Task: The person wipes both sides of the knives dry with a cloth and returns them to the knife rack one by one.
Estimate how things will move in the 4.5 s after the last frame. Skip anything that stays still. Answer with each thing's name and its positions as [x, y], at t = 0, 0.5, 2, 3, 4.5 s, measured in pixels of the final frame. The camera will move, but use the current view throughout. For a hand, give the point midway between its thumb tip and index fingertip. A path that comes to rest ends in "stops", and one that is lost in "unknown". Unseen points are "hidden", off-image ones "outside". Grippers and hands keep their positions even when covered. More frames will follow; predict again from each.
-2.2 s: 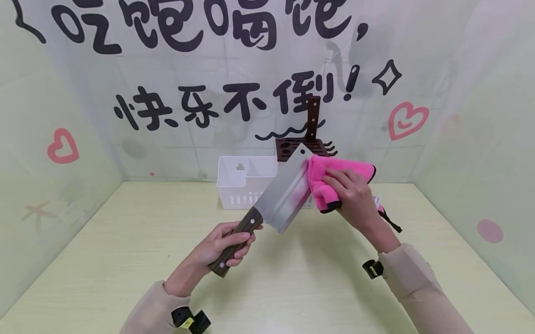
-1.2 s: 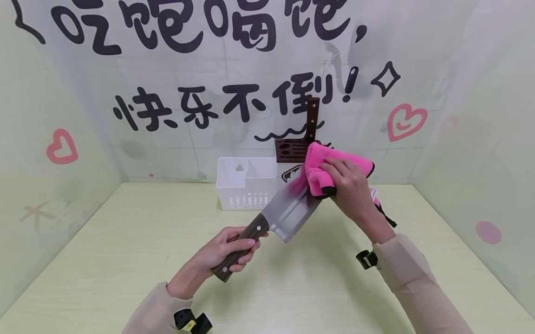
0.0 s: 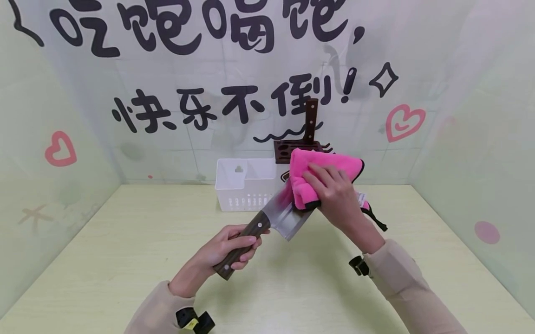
wooden-handled cleaver: [279, 209] [276, 208] [266, 211] [275, 204] [272, 203]
pink cloth with black trim: [319, 173] [311, 183] [301, 195] [321, 176] [309, 191]
right hand: [298, 181] [290, 190] [280, 204] [302, 185] [289, 198]

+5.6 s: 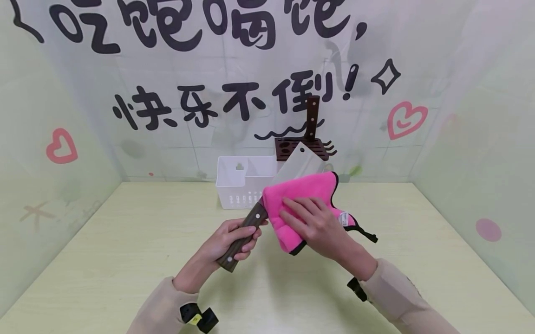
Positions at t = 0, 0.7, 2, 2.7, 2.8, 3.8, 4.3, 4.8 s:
wooden-handled cleaver: [261, 208] [274, 216] [271, 201] [273, 201] [274, 201] [270, 205] [263, 206] [264, 220]
pink cloth with black trim: [298, 202] [303, 190] [330, 178] [330, 179] [328, 181] [310, 195] [301, 199] [299, 198]
left hand: [254, 228] [256, 242] [237, 227] [239, 225] [240, 225] [244, 224] stops
right hand: [277, 216] [286, 199] [318, 183] [310, 187] [308, 188] [285, 203] [276, 209] [272, 207]

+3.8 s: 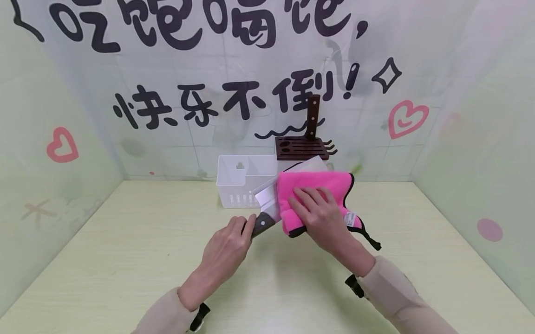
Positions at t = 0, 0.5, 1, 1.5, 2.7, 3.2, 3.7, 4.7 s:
wooden-handled cleaver: [270, 204] [264, 205] [264, 219] [263, 223] [277, 207] [275, 207] [274, 205] [279, 197]
pink cloth with black trim: [310, 195] [301, 199] [299, 197] [296, 194] [322, 178] [330, 173] [332, 170] [332, 169]
left hand: [244, 224] [245, 223] [246, 226] [247, 227] [244, 228] [242, 230] [242, 232] [254, 234]
right hand: [285, 203] [276, 208] [272, 206] [271, 202] [304, 185] [314, 180] [319, 174] [322, 171]

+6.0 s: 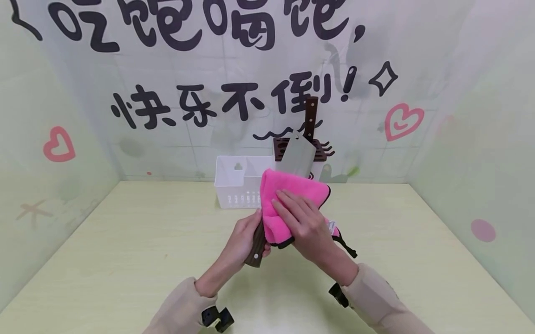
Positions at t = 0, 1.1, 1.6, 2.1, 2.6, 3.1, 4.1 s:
wooden-handled cleaver: [292, 167] [283, 176] [277, 181] [274, 182] [276, 182] [279, 177] [290, 165]
pink cloth with black trim: [288, 200] [280, 218] [276, 231] [273, 234] [275, 224] [276, 216] [290, 200]
left hand: [261, 217] [257, 210] [251, 203] [251, 200] [251, 206] [253, 212] [258, 213]
right hand: [267, 209] [258, 227] [253, 245] [254, 249] [257, 237] [258, 223] [269, 209]

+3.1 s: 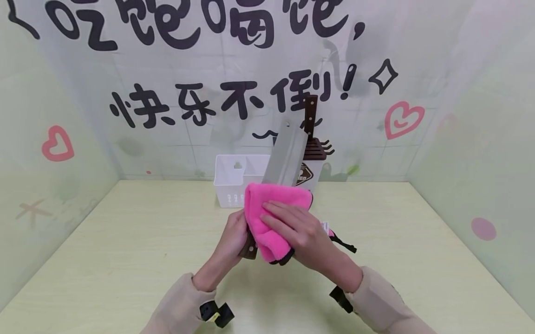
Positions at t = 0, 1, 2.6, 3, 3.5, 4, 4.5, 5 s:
wooden-handled cleaver: [278, 176] [289, 164] [274, 180] [274, 179] [276, 178] [278, 176] [282, 175] [289, 175]
pink cloth with black trim: [275, 215] [289, 199] [270, 235] [272, 233] [276, 227] [281, 219] [284, 215] [287, 214]
left hand: [252, 211] [257, 212] [249, 199] [251, 199] [252, 199] [252, 204] [254, 210] [256, 216]
right hand: [257, 222] [269, 208] [242, 255] [246, 256] [256, 246] [263, 231] [267, 225] [270, 224]

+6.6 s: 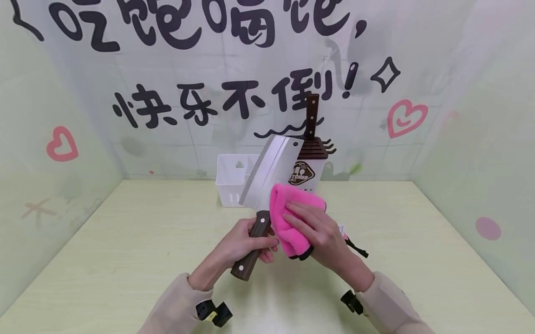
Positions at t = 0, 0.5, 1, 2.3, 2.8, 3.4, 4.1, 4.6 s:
wooden-handled cleaver: [262, 192] [263, 193] [263, 189] [266, 177] [261, 181] stops
pink cloth with black trim: [295, 214] [299, 203] [298, 201] [289, 215] [281, 228] [278, 242] [275, 241] [280, 226]
left hand: [269, 237] [267, 228] [263, 217] [262, 210] [257, 208] [260, 200] [259, 202] [257, 206]
right hand: [278, 223] [282, 212] [279, 211] [266, 224] [261, 238] [257, 257] [257, 257] [262, 238]

